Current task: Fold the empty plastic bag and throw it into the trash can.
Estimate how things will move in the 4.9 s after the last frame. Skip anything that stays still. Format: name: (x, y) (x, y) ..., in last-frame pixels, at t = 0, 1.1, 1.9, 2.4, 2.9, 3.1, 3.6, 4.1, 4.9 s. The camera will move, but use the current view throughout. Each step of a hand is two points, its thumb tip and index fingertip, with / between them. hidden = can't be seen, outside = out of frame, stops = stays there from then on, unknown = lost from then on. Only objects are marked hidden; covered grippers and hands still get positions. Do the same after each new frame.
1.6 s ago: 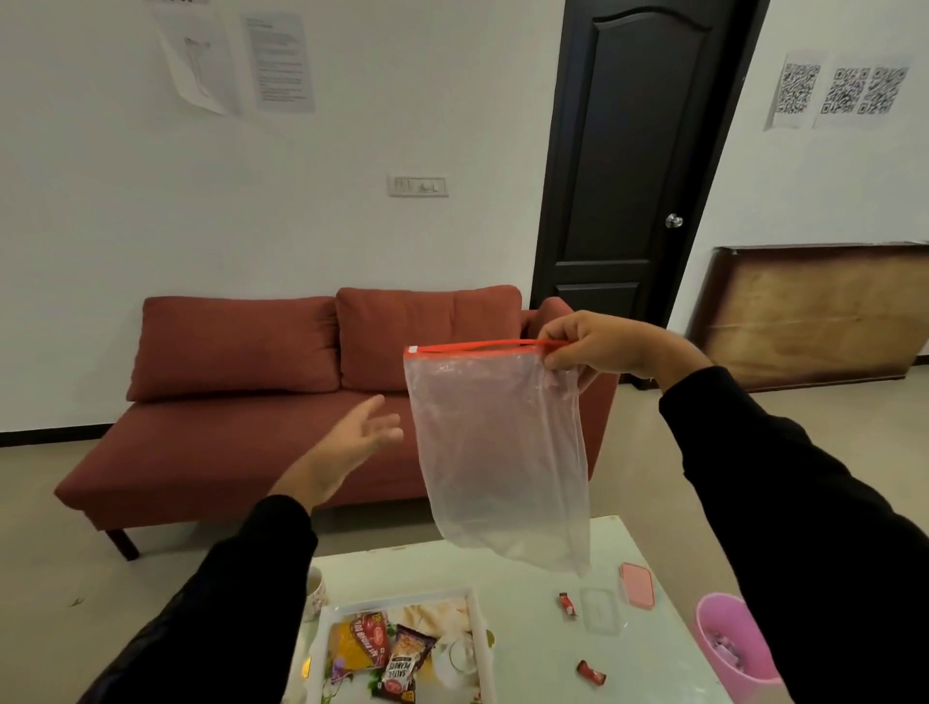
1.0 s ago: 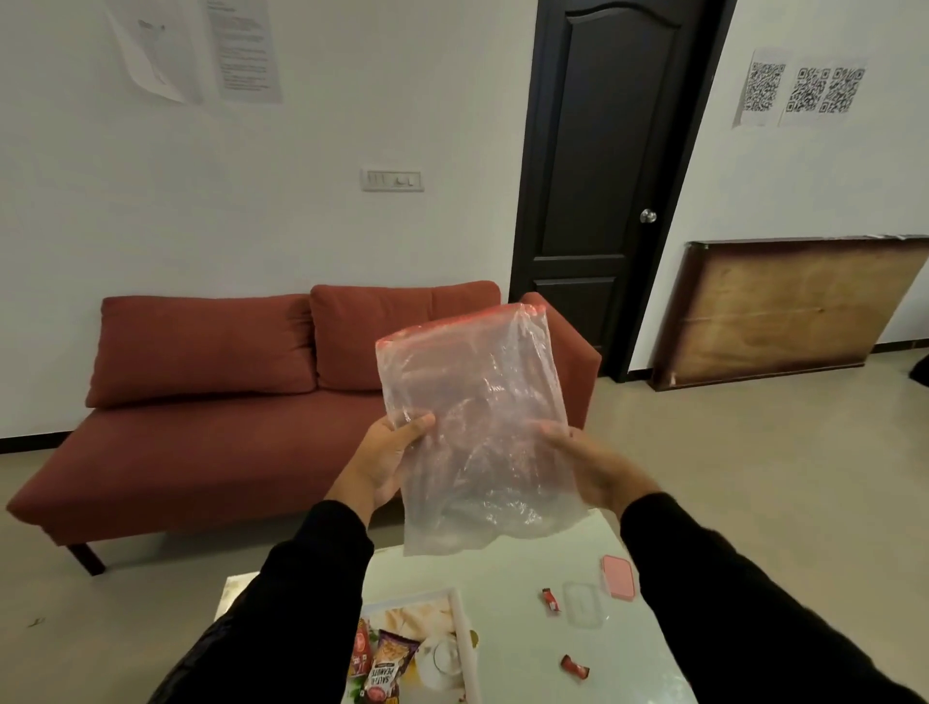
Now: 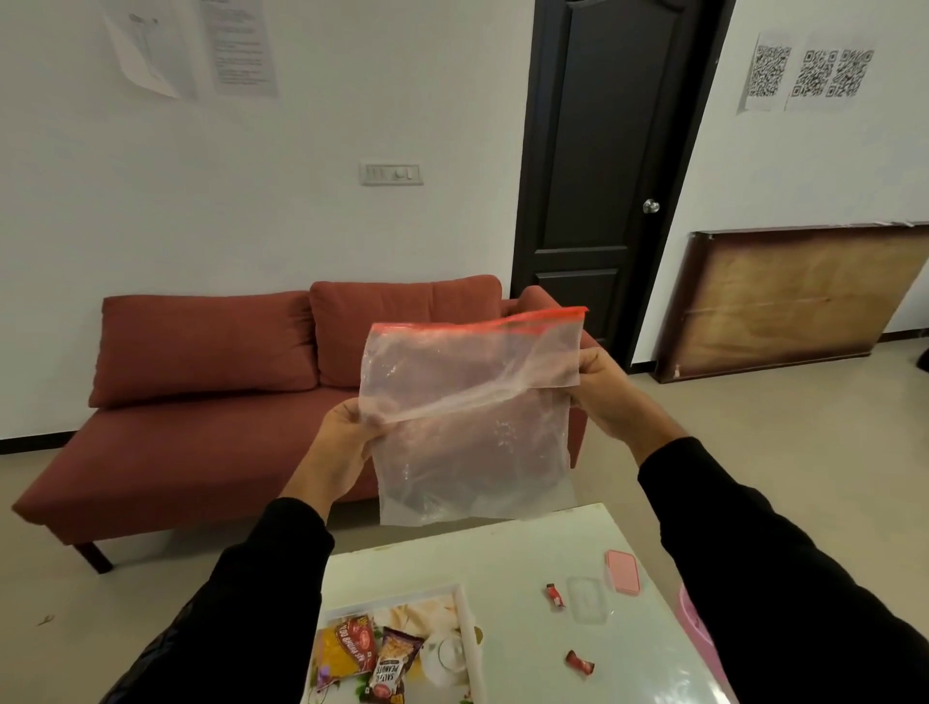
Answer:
clear zip bag with red seal: (472, 418) (496, 386) (538, 466) (651, 553) (798, 575) (797, 577) (770, 584) (756, 601) (733, 612)
left hand: (397, 424)/(396, 413) (434, 403)/(439, 386) (494, 463)/(503, 436) (589, 464)/(636, 517) (792, 562)/(789, 543) (789, 557)/(795, 538) (778, 540)/(763, 539) (750, 579)/(741, 567) (723, 598)/(714, 589)
right hand: (533, 371)/(524, 379) (602, 394)/(549, 423) (549, 462)/(548, 452) (705, 532)/(680, 515) outside/(859, 557) outside/(873, 553) (821, 588)/(815, 569) (792, 578)/(789, 587) (744, 614)/(750, 617)

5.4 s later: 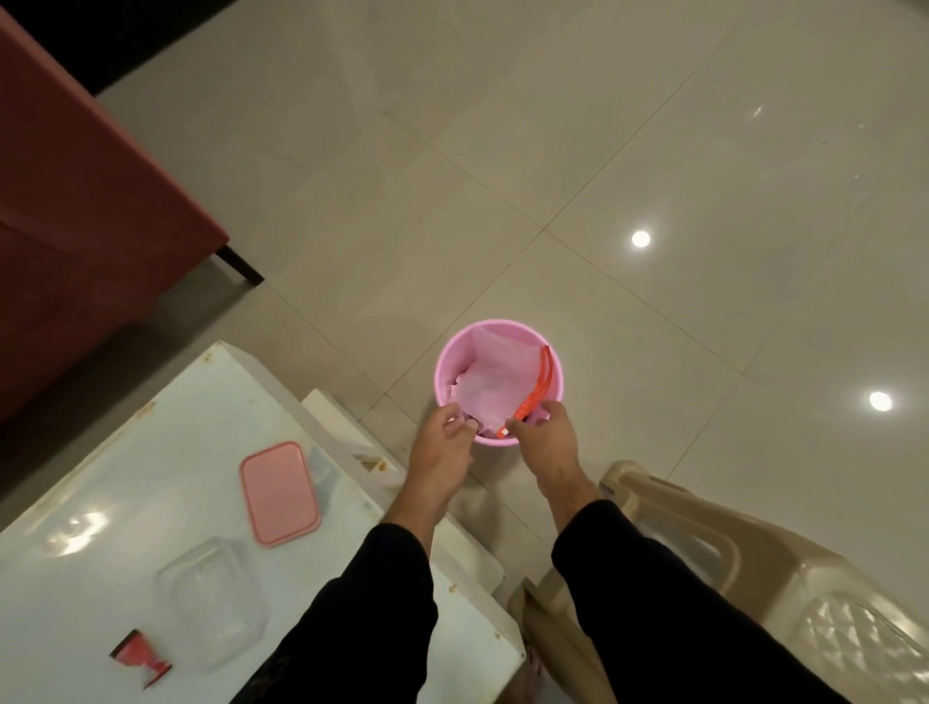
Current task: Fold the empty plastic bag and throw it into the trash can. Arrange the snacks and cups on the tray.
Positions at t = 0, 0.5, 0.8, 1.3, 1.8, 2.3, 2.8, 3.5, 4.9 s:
left hand: (470, 422)/(462, 403) (300, 630)/(306, 601) outside unknown
right hand: (506, 423)/(526, 406) (458, 573)/(457, 573) outside unknown

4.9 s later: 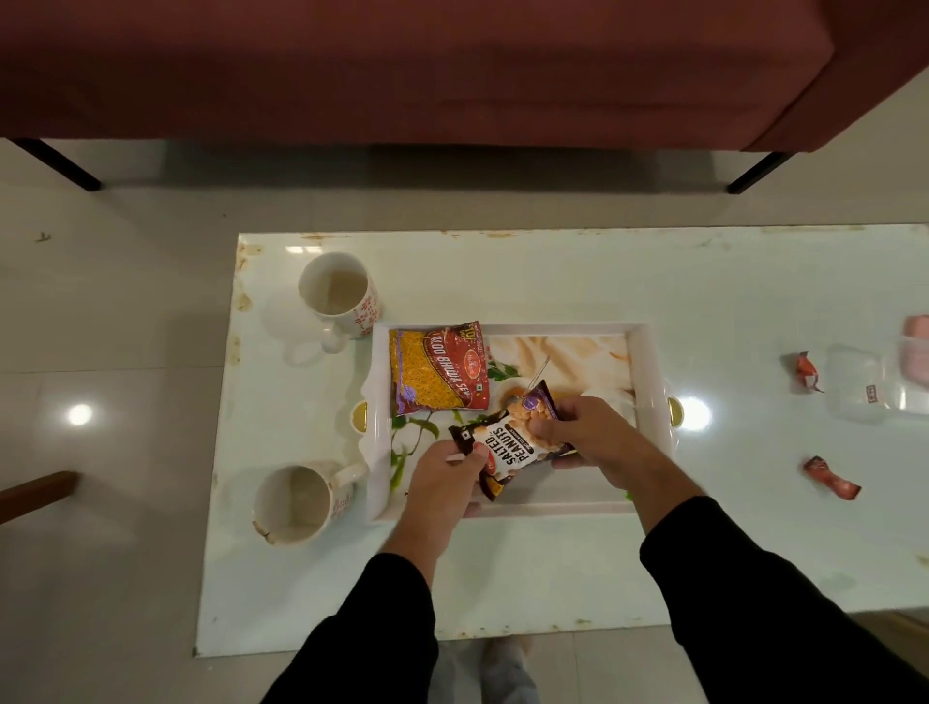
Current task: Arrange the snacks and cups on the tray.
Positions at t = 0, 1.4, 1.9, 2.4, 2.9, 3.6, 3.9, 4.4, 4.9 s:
salted peanuts packet: (511, 440) (451, 449) (448, 449) (449, 443) (434, 449) stops
white floral mug: (299, 502) (299, 502) (299, 502) (299, 502) (299, 502) (303, 498) (302, 498) (367, 426) (521, 356)
left hand: (482, 447)/(476, 447) (442, 455)/(434, 430) (435, 454)/(426, 424) (444, 449)/(418, 404) (396, 429)/(393, 420) (261, 523)/(252, 519) (275, 530)/(262, 509) (337, 450)/(322, 421) (501, 375)/(503, 351)
right hand: (527, 426)/(529, 425) (455, 459)/(477, 436) (463, 430)/(481, 430) (467, 432)/(473, 436) (418, 417)/(419, 429) (301, 488)/(310, 455) (313, 476)/(309, 454) (394, 403)/(382, 389) (550, 340)/(540, 330)

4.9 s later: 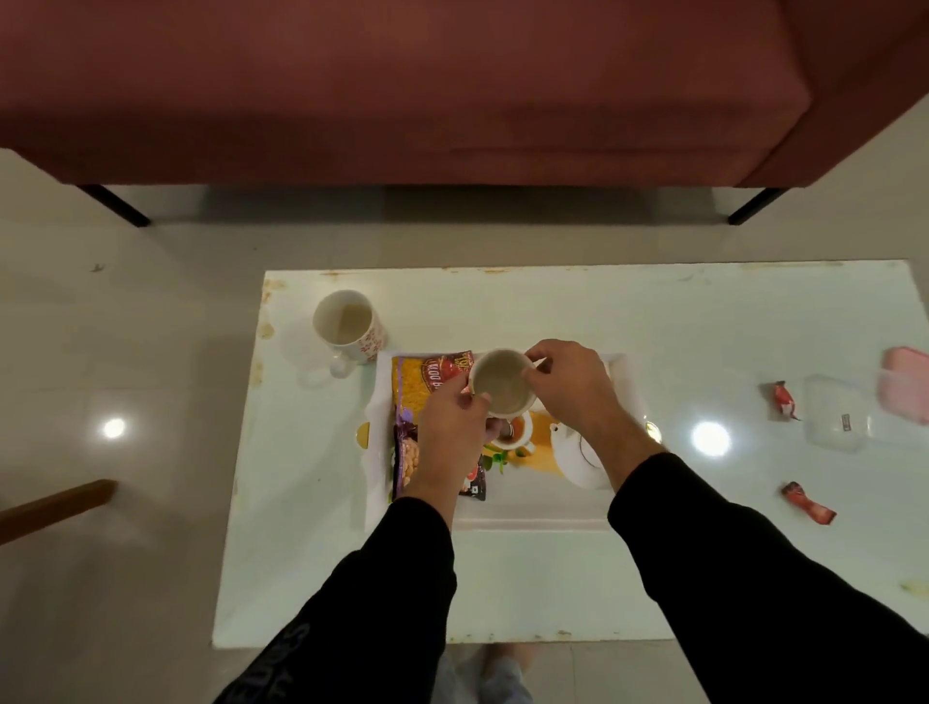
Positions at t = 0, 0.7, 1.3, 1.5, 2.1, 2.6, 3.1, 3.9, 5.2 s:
white floral mug: (348, 325) (348, 325) (348, 325) (349, 321) (344, 327) (442, 412) (521, 453) (523, 465) (523, 464)
left hand: (485, 400)/(488, 379) (499, 376)/(493, 364) (316, 322)/(302, 314) (321, 321)/(311, 307) (311, 331)/(308, 334) (413, 420)/(421, 394) (498, 470)/(511, 458) (510, 463)/(512, 470) (491, 393)/(500, 364)
right hand: (529, 369)/(522, 360) (533, 356)/(538, 349) (371, 331)/(395, 325) (346, 324)/(373, 325) (354, 337)/(358, 319) (467, 401)/(447, 379) (547, 445)/(544, 432) (553, 438)/(551, 426) (556, 419)/(568, 370)

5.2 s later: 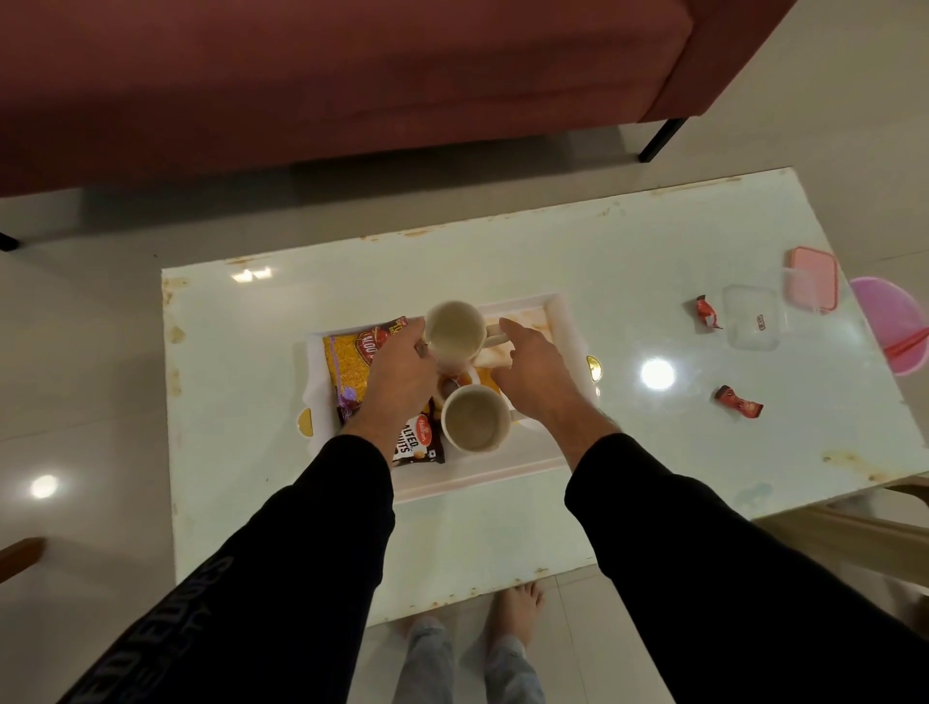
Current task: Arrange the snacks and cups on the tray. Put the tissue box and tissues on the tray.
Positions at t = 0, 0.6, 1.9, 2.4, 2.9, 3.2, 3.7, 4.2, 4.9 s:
left hand: (429, 353)/(434, 323) (456, 398)/(450, 388) outside outside outside outside outside outside outside
right hand: (498, 368)/(503, 318) (509, 383)/(507, 383) outside outside outside outside outside outside outside

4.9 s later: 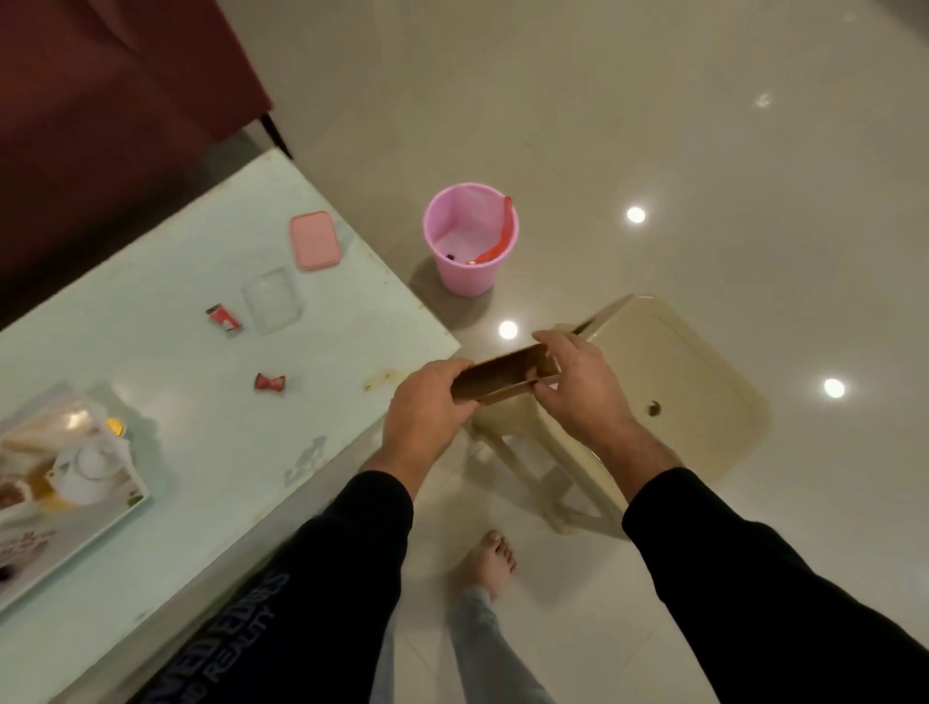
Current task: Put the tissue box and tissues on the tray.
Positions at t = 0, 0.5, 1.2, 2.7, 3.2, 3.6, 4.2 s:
brown wooden tissue holder: (505, 375) (219, 406) (39, 460) (66, 461) stops
left hand: (482, 403)/(472, 364) (206, 448)/(182, 437) (38, 492)/(12, 500) (66, 487)/(47, 474) (290, 436)/(292, 420) (547, 451)/(545, 437) (595, 437)/(581, 423)
right hand: (536, 377)/(534, 331) (201, 421)/(211, 357) (14, 477)/(5, 435) (75, 461)/(82, 419) (320, 421)/(328, 398) (577, 444)/(580, 428) (630, 447)/(635, 434)

